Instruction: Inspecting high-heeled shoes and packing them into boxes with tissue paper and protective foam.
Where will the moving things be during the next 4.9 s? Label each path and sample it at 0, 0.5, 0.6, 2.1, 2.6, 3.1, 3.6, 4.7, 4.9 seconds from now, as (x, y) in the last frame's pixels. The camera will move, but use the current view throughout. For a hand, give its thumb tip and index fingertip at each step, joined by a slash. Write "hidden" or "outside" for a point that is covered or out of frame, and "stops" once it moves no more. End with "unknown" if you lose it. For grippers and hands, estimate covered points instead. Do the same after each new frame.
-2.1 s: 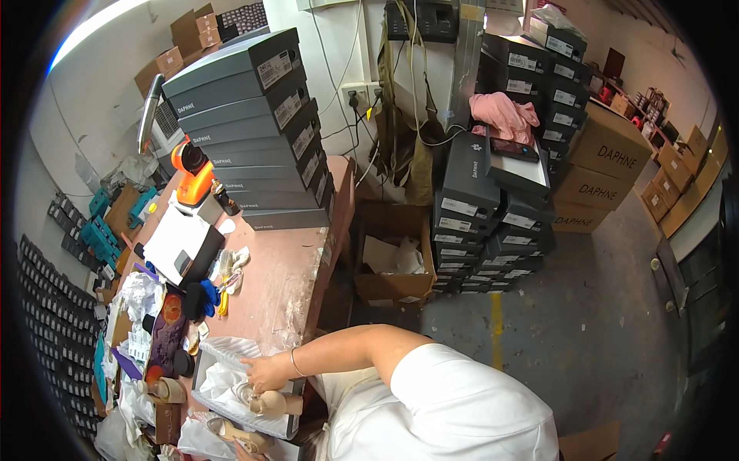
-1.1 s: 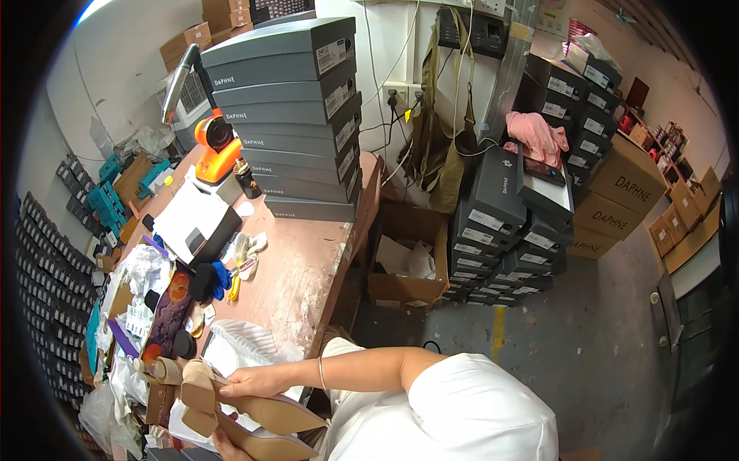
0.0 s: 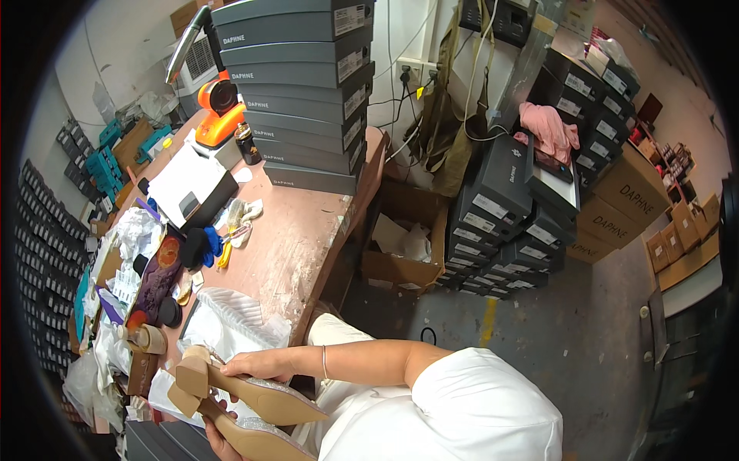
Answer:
beige glitter-toe high-heeled shoe: (252, 436) (241, 412) (241, 414) (219, 386) (221, 372) (223, 398) (226, 408) (228, 304) (227, 309)
beige glitter-toe high-heeled shoe: (254, 393) (241, 377) (241, 379) (245, 278) (248, 288) stops
white tissue shoe bag: (167, 394) (167, 394) (167, 394) (167, 394) (167, 394) (167, 394) (167, 394) (205, 407) (145, 322)
left hand: (204, 418)/(209, 399) (210, 407)/(216, 386) (211, 409)/(216, 389) (236, 412)/(226, 398) (206, 394)/(177, 385) (189, 419)/(181, 400) (212, 412)/(216, 398) (159, 381)/(155, 382) (160, 342)/(157, 337)
right hand: (222, 370)/(224, 391) (225, 346)/(223, 371) (225, 349)/(223, 372) (248, 281)/(256, 274) (233, 357)/(224, 345) (287, 393)/(253, 381) (285, 410)/(234, 372) (268, 350)/(245, 328) (282, 329)/(254, 334)

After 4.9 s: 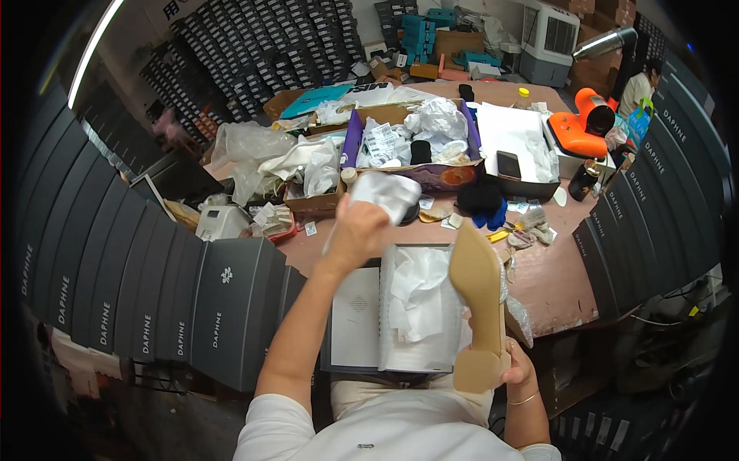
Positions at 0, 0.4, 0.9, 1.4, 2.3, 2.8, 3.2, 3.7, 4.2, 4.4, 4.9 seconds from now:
beige glitter-toe high-heeled shoe: (480, 307) (426, 362) (425, 369) (442, 353) (429, 351) (421, 349) hidden hidden hidden hidden hidden
beige glitter-toe high-heeled shoe: (518, 319) (518, 319) (518, 319) (518, 319) (518, 319) (518, 319) (518, 319) (518, 319) (518, 319) (518, 319) (499, 292)
white tissue shoe bag: (381, 198) (393, 288) (396, 289) (404, 294) (423, 319) (406, 292) (423, 298) (345, 289) (488, 295) (391, 304) (396, 286)
white tissue shoe bag: (418, 292) (418, 292) (418, 292) (418, 292) (418, 292) (418, 292) (418, 292) (418, 292) (416, 286) (339, 230) (343, 294)
left hand: (380, 231)/(382, 225) (368, 345)/(363, 337) (381, 328)/(392, 312) (382, 310)/(373, 291) (369, 316)/(347, 272) (402, 365)/(396, 341) (410, 380)/(410, 374) (339, 337)/(333, 316) (397, 261)/(398, 253) (308, 235)/(306, 228) (354, 314)/(350, 300)
right hand: (501, 379)/(469, 341) (449, 392)/(431, 359) (437, 384)/(428, 343) (479, 380)/(444, 349) (424, 384)/(422, 350) (408, 369)/(418, 328) (417, 342)/(420, 317) (376, 379)/(379, 337) (489, 315)/(476, 300) (401, 338)/(411, 323) (506, 314)/(510, 310)

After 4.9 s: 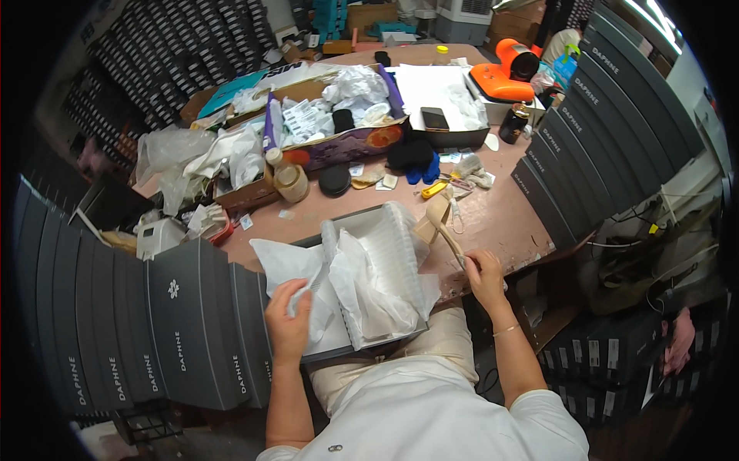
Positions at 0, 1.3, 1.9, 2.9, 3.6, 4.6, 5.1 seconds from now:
beige glitter-toe high-heeled shoe: (451, 240) (387, 274) (384, 306) (384, 304) (345, 277) (438, 282) (407, 299)
white tissue shoe bag: (294, 277) (294, 283) (294, 283) (294, 283) (294, 283) (294, 283) (286, 259)
small thread snips: (456, 217) hidden (402, 290) (403, 291) hidden hidden (426, 235)
left hand: (310, 294)/(303, 281) (375, 273)/(384, 268) (377, 304)/(372, 289) (383, 307)/(372, 292) (342, 307)/(317, 263) (301, 342)/(297, 324) (274, 267)/(269, 270)
right hand: (464, 262)/(467, 256) (464, 182)/(464, 177) (404, 301)/(405, 279) (408, 300)/(409, 283) (394, 297)/(402, 233) (468, 333)/(423, 303) (479, 346)/(407, 337)

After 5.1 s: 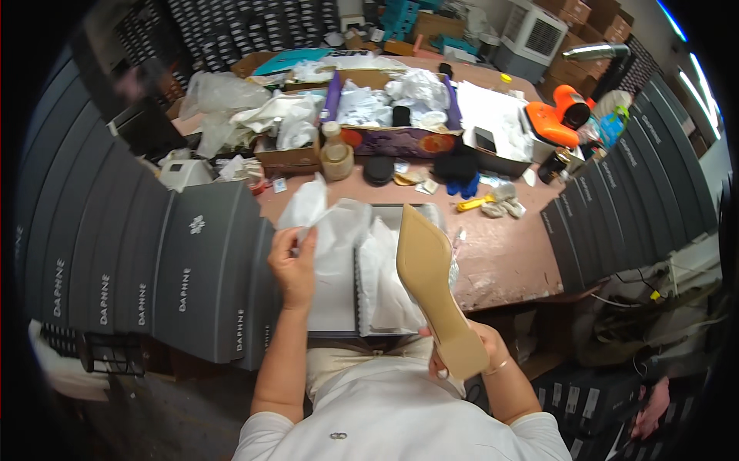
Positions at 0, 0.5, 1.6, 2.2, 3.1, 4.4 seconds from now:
beige glitter-toe high-heeled shoe: (438, 294) (361, 335) hidden hidden hidden hidden
white tissue shoe bag: (323, 228) (313, 268) (391, 260) (391, 252) (343, 257) (482, 268)
left hand: (311, 231)/(306, 232) (316, 307)/(312, 282) (381, 331)/(363, 299) (371, 320)/(350, 285) (323, 292)/(325, 274) (381, 316)/(382, 312)
right hand: (492, 354)/(423, 332) (395, 366)/(366, 331) (378, 319)/(377, 283) (376, 330)/(378, 299) (392, 347)/(382, 321) (404, 299)/(408, 292)

